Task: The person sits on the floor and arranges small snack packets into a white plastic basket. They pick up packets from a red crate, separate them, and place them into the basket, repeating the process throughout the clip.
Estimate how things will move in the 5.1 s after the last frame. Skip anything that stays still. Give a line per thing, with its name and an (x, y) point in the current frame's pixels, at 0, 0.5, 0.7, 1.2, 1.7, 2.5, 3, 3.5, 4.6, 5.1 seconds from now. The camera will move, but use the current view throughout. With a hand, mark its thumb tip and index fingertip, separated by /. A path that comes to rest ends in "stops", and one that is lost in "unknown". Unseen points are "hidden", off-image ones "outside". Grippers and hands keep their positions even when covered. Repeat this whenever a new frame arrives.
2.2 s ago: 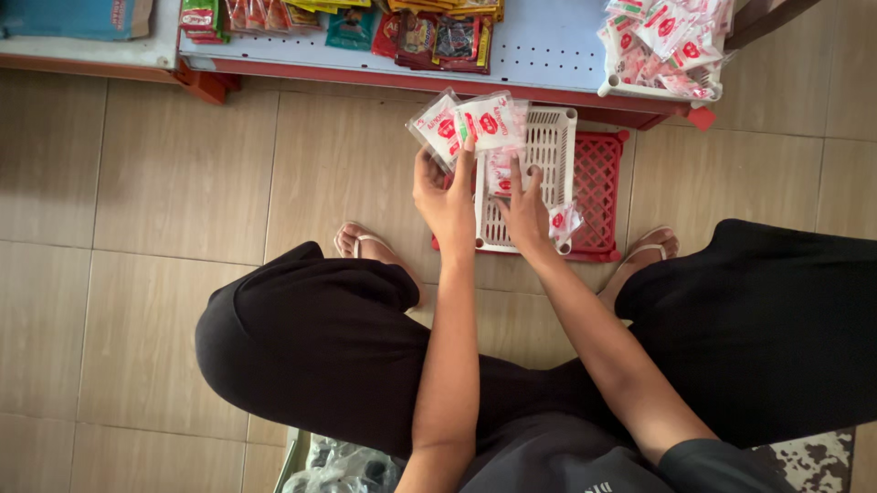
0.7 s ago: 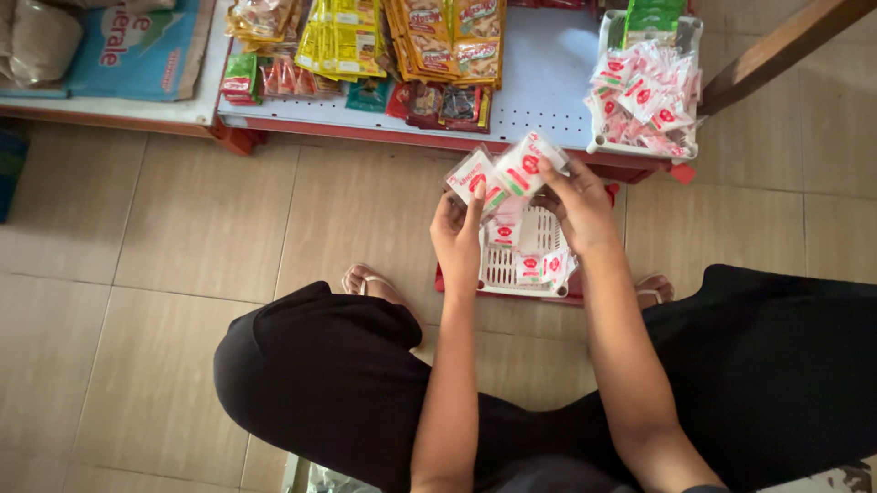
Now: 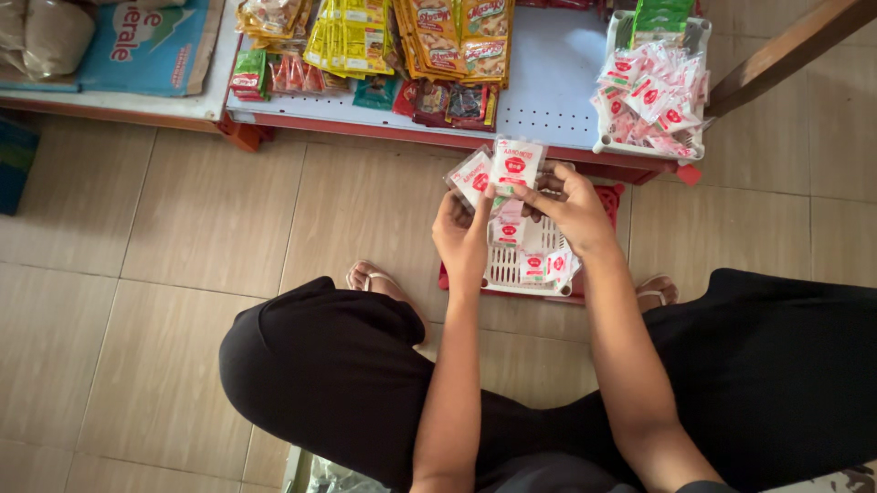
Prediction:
white slotted plastic basket: (532, 229) (532, 229) (532, 229) (532, 229) (532, 229) (532, 229) (532, 229) (540, 221) (553, 188) (551, 156)
white sachet with red logo: (515, 166) (563, 161) (553, 161) (507, 182) (521, 197) (522, 221) (529, 127) stops
white sachet with red logo: (476, 179) (454, 183) (467, 185) (477, 180) (488, 180) (467, 165) (469, 188) (489, 236) (479, 207) (475, 194)
left hand: (488, 191)/(482, 187) (446, 192)/(456, 201) (460, 196)/(468, 196) (502, 197)/(487, 188) (513, 199)/(493, 185) (473, 180)/(463, 171) (460, 200)/(467, 205) (480, 237)/(477, 239) (468, 206)/(474, 214) (464, 202)/(473, 204)
right hand: (521, 191)/(523, 172) (566, 176)/(580, 164) (567, 176)/(576, 158) (524, 205)/(527, 178) (537, 189)/(538, 191) (527, 227)/(530, 226) (543, 238)/(562, 218) (567, 235)/(577, 225) (584, 212)/(592, 200) (582, 192)/(592, 182)

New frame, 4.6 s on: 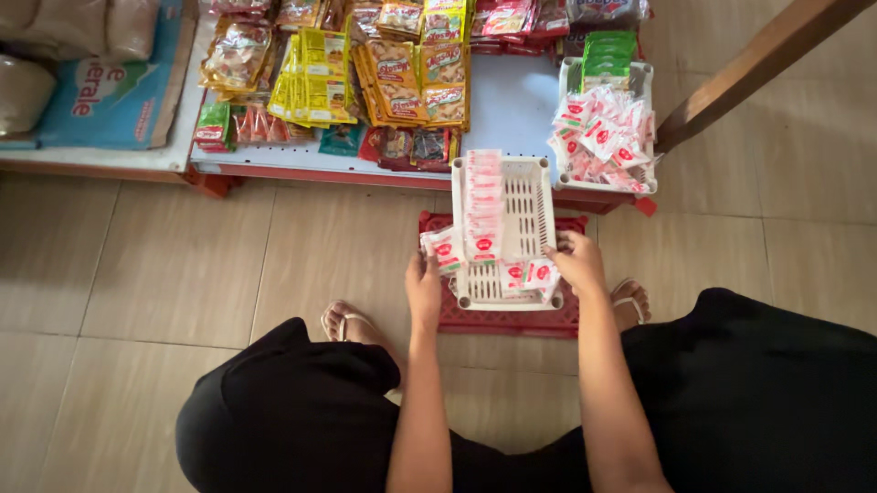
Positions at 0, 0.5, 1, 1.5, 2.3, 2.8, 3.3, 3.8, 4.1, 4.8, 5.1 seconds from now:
white slotted plastic basket: (504, 233) (502, 205) (502, 188) (508, 180) (507, 173) (507, 174) (495, 171) stops
white sachet with red logo: (443, 249) (437, 236) (437, 244) (448, 238) (457, 238) (457, 234) (470, 230) stops
left hand: (431, 248)/(438, 256) (428, 245)/(436, 246) (423, 249)/(432, 245) (433, 242)/(448, 245) (442, 247)/(453, 246) (445, 241)/(455, 241) (458, 236)/(466, 238) stops
right hand: (545, 249)/(551, 236) (542, 230)/(550, 220) (541, 211)/(547, 202) (574, 204)/(565, 205) (566, 208)/(564, 206) (498, 202)/(531, 167) (478, 202)/(516, 165) (479, 191)/(513, 162) (479, 200)/(514, 164) (488, 203)/(498, 143) (489, 205)/(509, 141)

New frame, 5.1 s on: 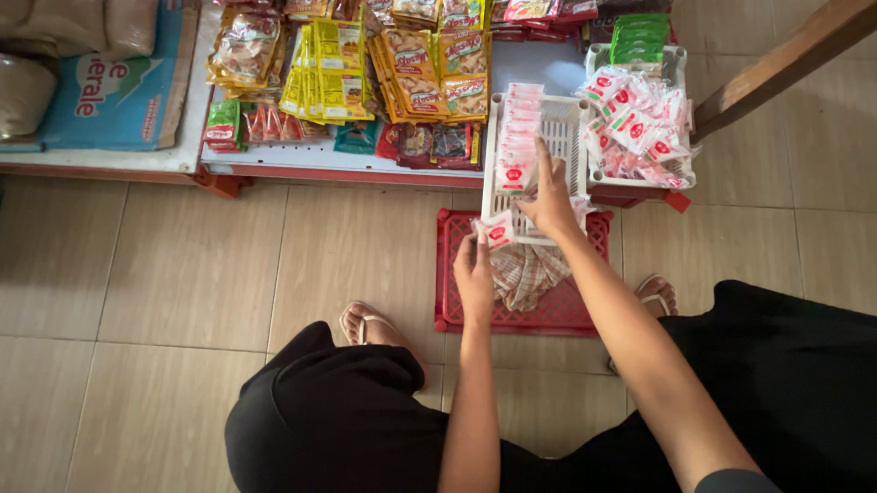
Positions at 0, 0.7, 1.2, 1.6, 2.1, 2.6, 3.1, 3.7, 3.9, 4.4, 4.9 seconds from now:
white sachet with red logo: (496, 231) (521, 208) (520, 182) (520, 175) (515, 186) stops
white sachet with red logo: (570, 213) (570, 213) (570, 213) (570, 213) (570, 213) (570, 213) (582, 218) (548, 240) (547, 242) (535, 212) (558, 197)
white sachet with red logo: hidden hidden hidden hidden hidden hidden hidden (579, 225) (577, 232) (517, 234) (493, 224)
left hand: (482, 237)/(490, 237) (483, 229)/(485, 212) (493, 239)/(484, 219) (492, 237)/(487, 219) (487, 240)/(487, 228) (492, 244)/(488, 228) (490, 248)/(485, 232) (500, 236)/(524, 224) (537, 247)/(545, 236) (520, 242)/(515, 232) (496, 235)/(489, 224)
right hand: (516, 202)/(538, 137) (533, 209)/(534, 206) (527, 184)/(537, 182) (514, 193)/(546, 162) (595, 188)/(598, 174) (584, 216)/(573, 208) (608, 206)/(595, 194) (600, 238)/(565, 216) (579, 228)/(561, 215) (557, 213)/(547, 208) (582, 194)/(573, 195)

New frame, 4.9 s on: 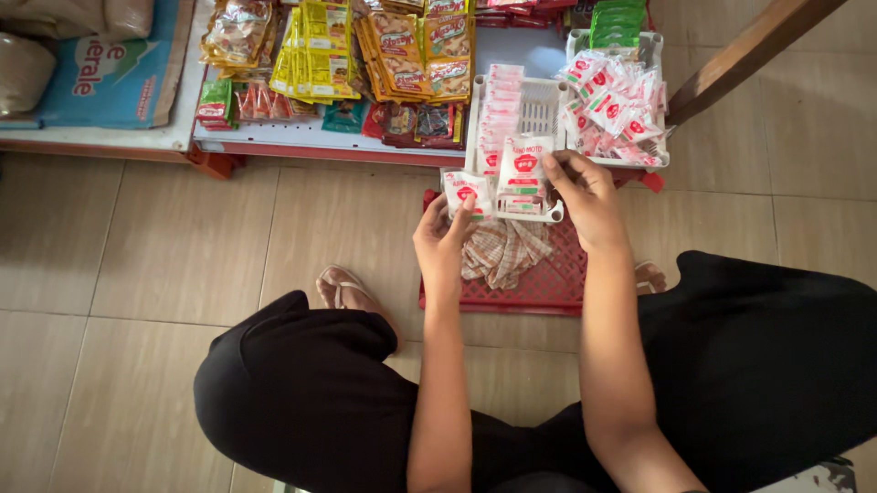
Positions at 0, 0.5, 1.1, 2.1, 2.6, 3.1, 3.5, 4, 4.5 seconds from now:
white sachet with red logo: (525, 164) (511, 176) (501, 193) (534, 121) (494, 171) (496, 171) (496, 173) hidden hidden
white sachet with red logo: (466, 193) (469, 185) (470, 189) (437, 188) (449, 189) (457, 191) (457, 194) (473, 192) (508, 152)
left hand: (468, 202)/(463, 193) (463, 198)/(471, 200) (482, 205)/(471, 201) (441, 199)/(431, 198) (448, 198)/(432, 194) (455, 203)/(444, 194) (460, 205)/(447, 197) (468, 203)/(461, 192) (439, 201)/(452, 185)
right hand: (549, 163)/(542, 165) (535, 175)/(533, 163) (520, 177)/(520, 170) (548, 133)/(553, 131) (501, 175)/(511, 174) (489, 189)/(519, 166) (510, 179)/(526, 156) (486, 207)/(482, 198) (512, 173)/(517, 157)

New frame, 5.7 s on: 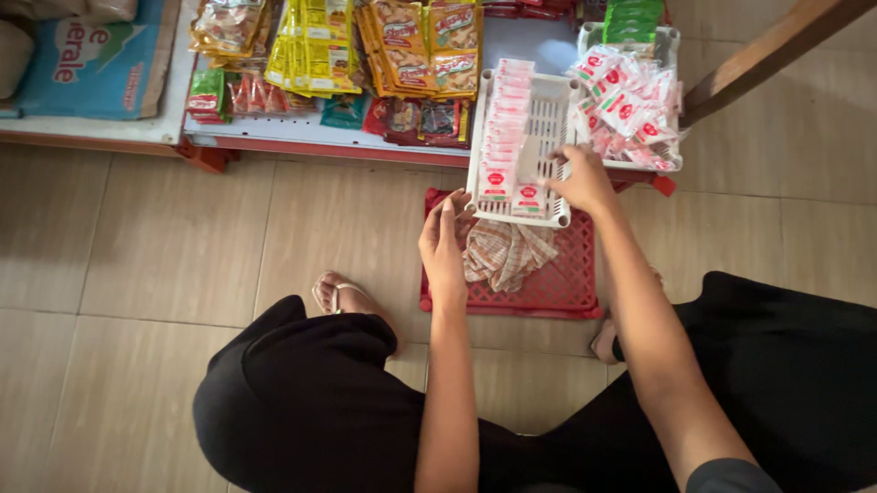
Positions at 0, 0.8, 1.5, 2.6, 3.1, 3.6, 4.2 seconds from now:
white sachet with red logo: (529, 194) (528, 196) (555, 169) (503, 188) (499, 186) (502, 180) (506, 177)
left hand: (446, 205)/(459, 192) (449, 207)/(461, 194) (448, 206)/(460, 195) (479, 231)/(477, 209) (484, 229)/(477, 206) (489, 236)/(484, 210) (493, 238)/(487, 209)
right hand: (541, 183)/(553, 158) (523, 216)/(553, 169) (564, 167)/(574, 161) (508, 207)/(526, 176) (493, 208)/(528, 171) (495, 200)/(524, 171) (495, 199)/(542, 123)

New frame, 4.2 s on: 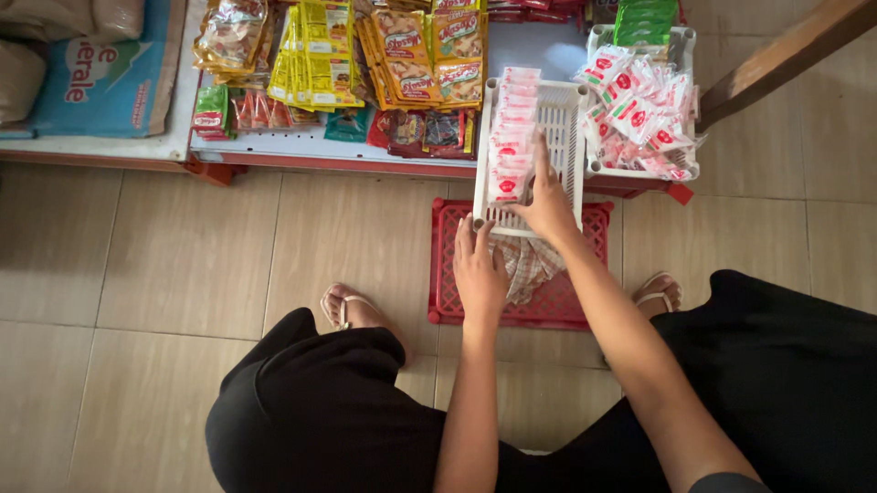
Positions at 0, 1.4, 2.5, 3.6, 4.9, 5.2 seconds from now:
left hand: (495, 251)/(488, 221) (494, 251)/(488, 223) (503, 209)/(489, 144) (497, 209)/(482, 142) (483, 207)/(474, 144) (489, 199)/(504, 141)
right hand: (497, 209)/(546, 132) (532, 166)/(541, 142) (532, 152)/(537, 150) (515, 175)/(531, 140) (512, 199)/(541, 146) (514, 154)/(524, 118)

